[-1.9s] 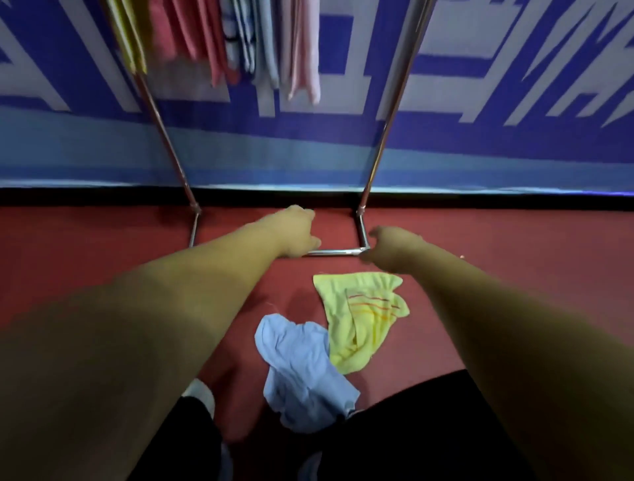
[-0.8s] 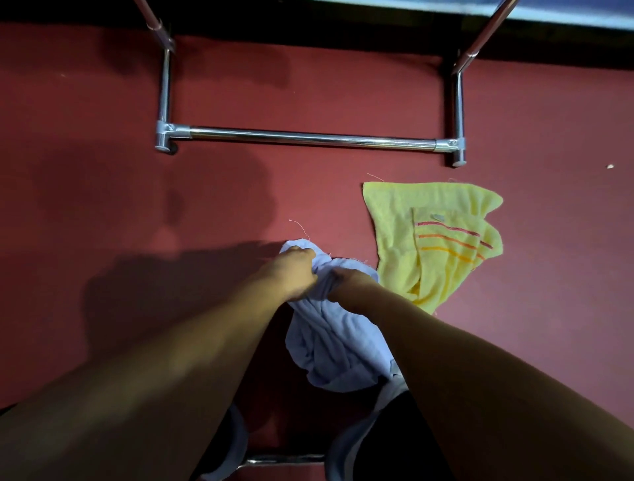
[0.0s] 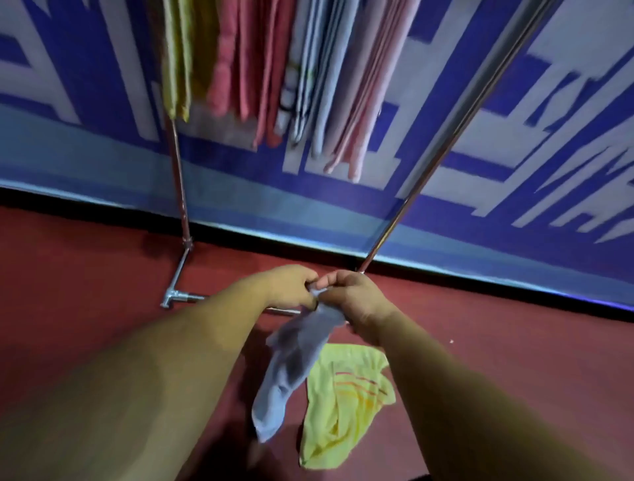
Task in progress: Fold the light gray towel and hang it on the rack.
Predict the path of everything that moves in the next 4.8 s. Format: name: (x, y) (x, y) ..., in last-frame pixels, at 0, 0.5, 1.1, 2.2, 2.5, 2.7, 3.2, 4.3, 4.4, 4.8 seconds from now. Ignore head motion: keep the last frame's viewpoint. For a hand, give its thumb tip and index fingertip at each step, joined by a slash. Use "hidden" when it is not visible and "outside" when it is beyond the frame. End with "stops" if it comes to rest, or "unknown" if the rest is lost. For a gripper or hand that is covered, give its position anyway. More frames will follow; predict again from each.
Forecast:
left hand: (310, 309)/(307, 299) (348, 139)/(325, 122) unknown
right hand: (321, 305)/(318, 295) (433, 245)/(429, 238) unknown

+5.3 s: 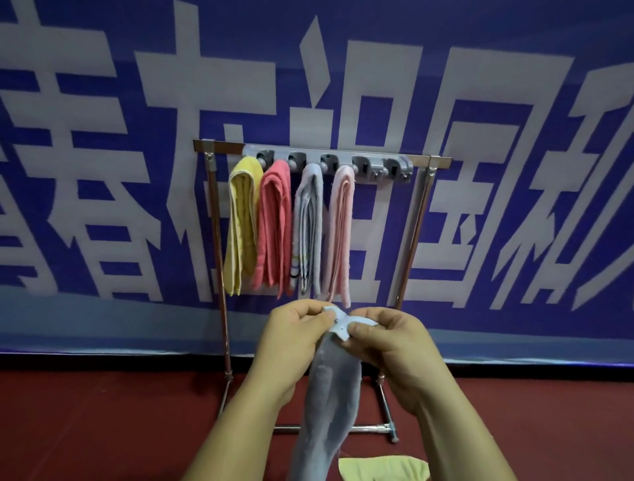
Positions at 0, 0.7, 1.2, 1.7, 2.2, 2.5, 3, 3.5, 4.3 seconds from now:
light blue-gray towel: (331, 402) (336, 428) (330, 426) (309, 416) (323, 406) (350, 391) (329, 411) (327, 412) (310, 402)
left hand: (329, 314)/(339, 313) (332, 337)/(346, 331) (323, 340)/(335, 332) (298, 312)/(314, 307) (268, 297)/(282, 292) (264, 287)/(278, 280) (275, 294)/(290, 297) (286, 312)/(294, 311) (281, 306)/(288, 302)
right hand: (350, 333)/(347, 326) (352, 346)/(342, 339) (341, 348)/(335, 349) (356, 374)/(358, 385) (381, 322)/(385, 322) (404, 313)/(397, 279) (384, 306)/(395, 335) (364, 307)/(368, 334) (380, 304)/(378, 316)

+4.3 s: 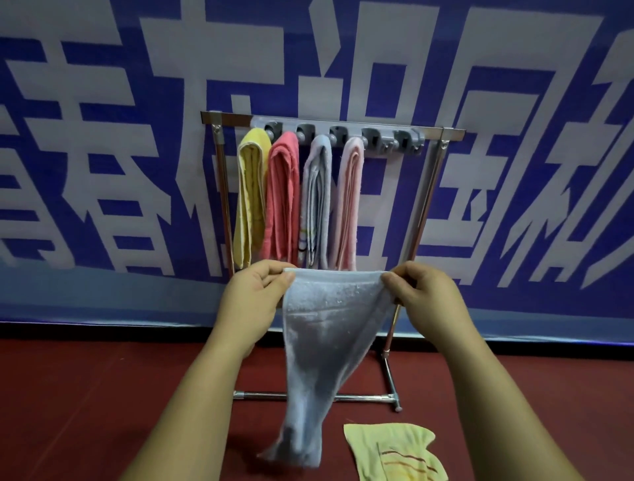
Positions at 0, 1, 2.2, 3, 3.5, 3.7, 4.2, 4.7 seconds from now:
light blue-gray towel: (319, 362) (325, 375) (327, 397) (327, 392) (317, 374) (322, 363) (345, 356) (359, 337)
left hand: (291, 273)/(297, 269) (292, 279)/(295, 280) (327, 307)/(335, 302) (319, 322)/(326, 300) (310, 287)/(311, 260) (322, 309)/(323, 283) (327, 308)/(340, 301) (340, 311)/(343, 301)
right hand: (387, 273)/(385, 284) (380, 276)/(375, 284) (333, 316)/(337, 313) (358, 325)/(351, 322) (351, 278)/(337, 270) (356, 256)/(338, 254) (366, 237)/(353, 241) (384, 217)/(370, 219)

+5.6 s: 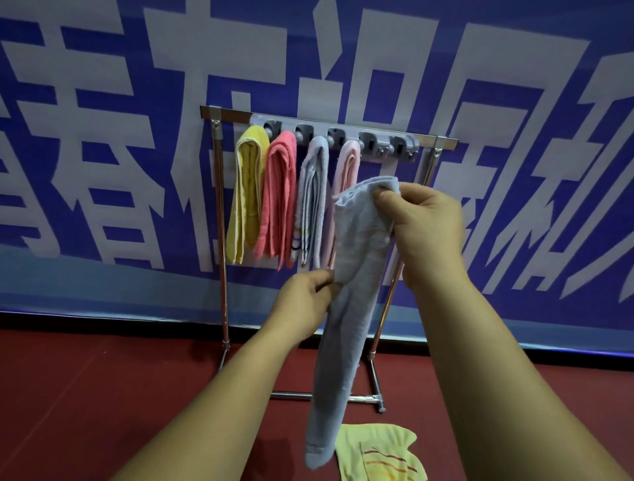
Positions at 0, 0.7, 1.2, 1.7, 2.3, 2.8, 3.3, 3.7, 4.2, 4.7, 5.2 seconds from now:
light blue-gray towel: (347, 317) (330, 368) (346, 343) (377, 319) (382, 213) (425, 201) (386, 190) (379, 191) (355, 224) (367, 212) (358, 244)
left hand: (338, 283)/(349, 281) (324, 319)/(329, 303) (317, 275)/(317, 259) (330, 254)/(342, 253) (369, 180)/(366, 183) (421, 153)/(422, 162) (401, 149)/(395, 159) (381, 136)/(371, 147) (388, 142)/(377, 157) (393, 142)/(376, 154) (408, 277)/(387, 251)
right hand: (378, 188)/(369, 192) (347, 344)/(338, 346) (359, 322)/(347, 323) (367, 264)/(356, 268) (454, 178)/(431, 201) (442, 139)/(431, 154) (419, 148)/(415, 153) (399, 136)/(391, 138) (397, 163)/(390, 158) (442, 177)/(429, 159) (449, 281)/(445, 263)

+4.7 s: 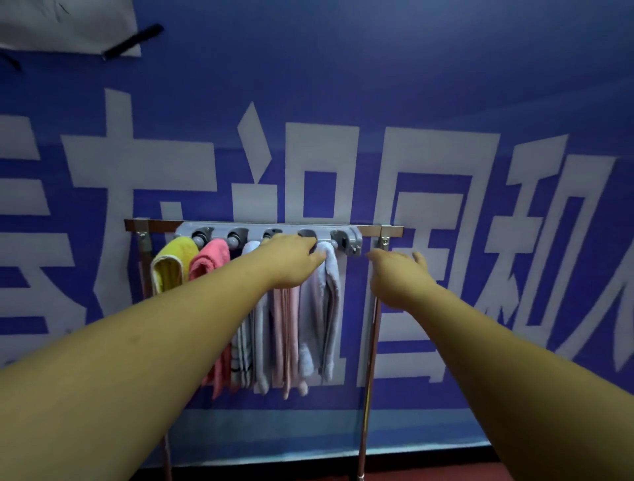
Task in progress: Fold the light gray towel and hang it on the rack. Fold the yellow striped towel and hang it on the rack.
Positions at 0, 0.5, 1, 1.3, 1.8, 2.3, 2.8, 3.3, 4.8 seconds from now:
light blue-gray towel: (321, 309) (307, 340) stops
left hand: (322, 249)/(307, 261) (355, 426)/(332, 380) outside outside outside outside (429, 473)/(411, 460) (385, 466)/(370, 439) (257, 402)/(272, 413)
right hand: (385, 279)/(370, 258) (411, 419)/(404, 387) outside outside outside outside outside (434, 361)/(429, 378) (288, 440)/(305, 460)

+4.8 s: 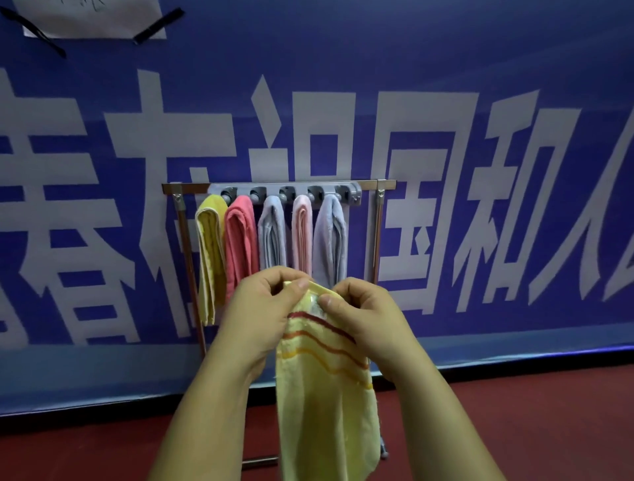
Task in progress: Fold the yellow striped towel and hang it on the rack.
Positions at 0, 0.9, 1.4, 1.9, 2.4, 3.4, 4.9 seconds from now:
yellow striped towel: (325, 397) (309, 417) (330, 456) outside outside (286, 457) (291, 373)
left hand: (301, 279)/(312, 282) (217, 303)/(219, 299) (284, 366)/(292, 362) (295, 388)/(304, 376) (301, 399)/(312, 383) (265, 379)/(273, 358) (256, 289)/(257, 278)
right hand: (322, 298)/(332, 312) (415, 302)/(392, 316) (349, 352)/(350, 342) (314, 399)/(315, 397) (308, 394)/(313, 402) (335, 400)/(353, 405) (337, 272)/(341, 278)

